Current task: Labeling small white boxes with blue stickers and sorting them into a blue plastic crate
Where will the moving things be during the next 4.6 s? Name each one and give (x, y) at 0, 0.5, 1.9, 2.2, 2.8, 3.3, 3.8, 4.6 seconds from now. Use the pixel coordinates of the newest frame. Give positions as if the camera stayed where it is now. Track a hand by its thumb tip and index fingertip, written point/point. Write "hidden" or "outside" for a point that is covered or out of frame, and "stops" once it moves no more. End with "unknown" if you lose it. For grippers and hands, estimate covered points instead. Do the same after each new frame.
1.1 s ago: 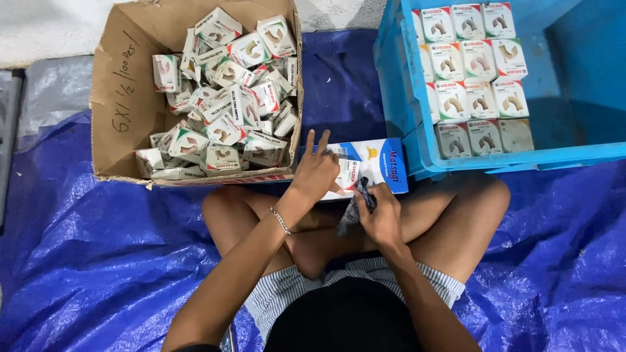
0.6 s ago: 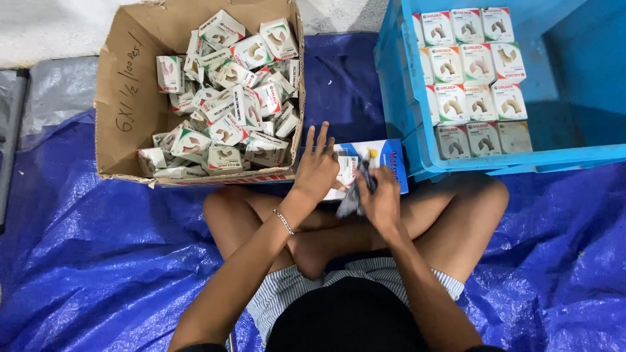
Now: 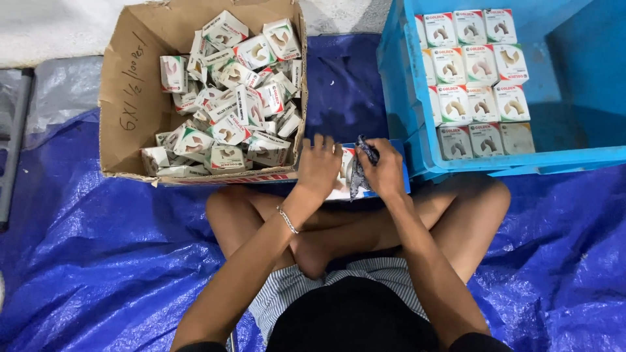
gray-blue patterned cloth: (361, 166) (352, 201) (353, 207) (361, 174) (355, 203) (354, 189) (362, 167) (359, 169)
left hand: (340, 187)/(337, 148) (327, 187)/(336, 152) (328, 190)/(336, 152) (348, 184)/(320, 171) (332, 179)/(338, 153) (331, 178)/(339, 153) (341, 178)/(330, 170) (328, 188)/(340, 154)
right hand: (358, 148)/(365, 144) (353, 187)/(355, 191) (351, 193)/(358, 192) (360, 160)/(368, 156) (356, 188)/(360, 188) (360, 177)/(365, 176) (364, 156)/(368, 151) (362, 155)/(364, 156)

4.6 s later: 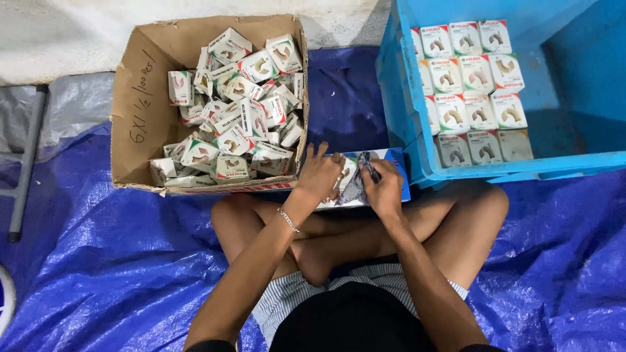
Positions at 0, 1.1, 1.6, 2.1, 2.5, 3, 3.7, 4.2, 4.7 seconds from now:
small white product box: (343, 174) (343, 171) (344, 170) (350, 180) (356, 172) (351, 179) (349, 174) (351, 173) (348, 179)
gray-blue patterned cloth: (360, 177) (346, 194) (338, 187) (365, 194) (376, 193) (376, 169) (344, 194) (343, 190) (365, 164)
left hand: (330, 196)/(341, 162) (329, 192)/(330, 155) (330, 194)/(332, 157) (337, 203)/(347, 165) (354, 153)/(344, 160) (334, 205)/(345, 159) (331, 203)/(339, 156) (333, 205)/(339, 157) (337, 203)/(340, 154)
right hand: (362, 163)/(364, 164) (350, 203)/(339, 194) (341, 196)/(332, 189) (350, 217)/(353, 179) (357, 183)/(359, 170) (365, 167)/(377, 146) (344, 205)/(338, 194) (343, 200)/(333, 190) (362, 164)/(361, 150)

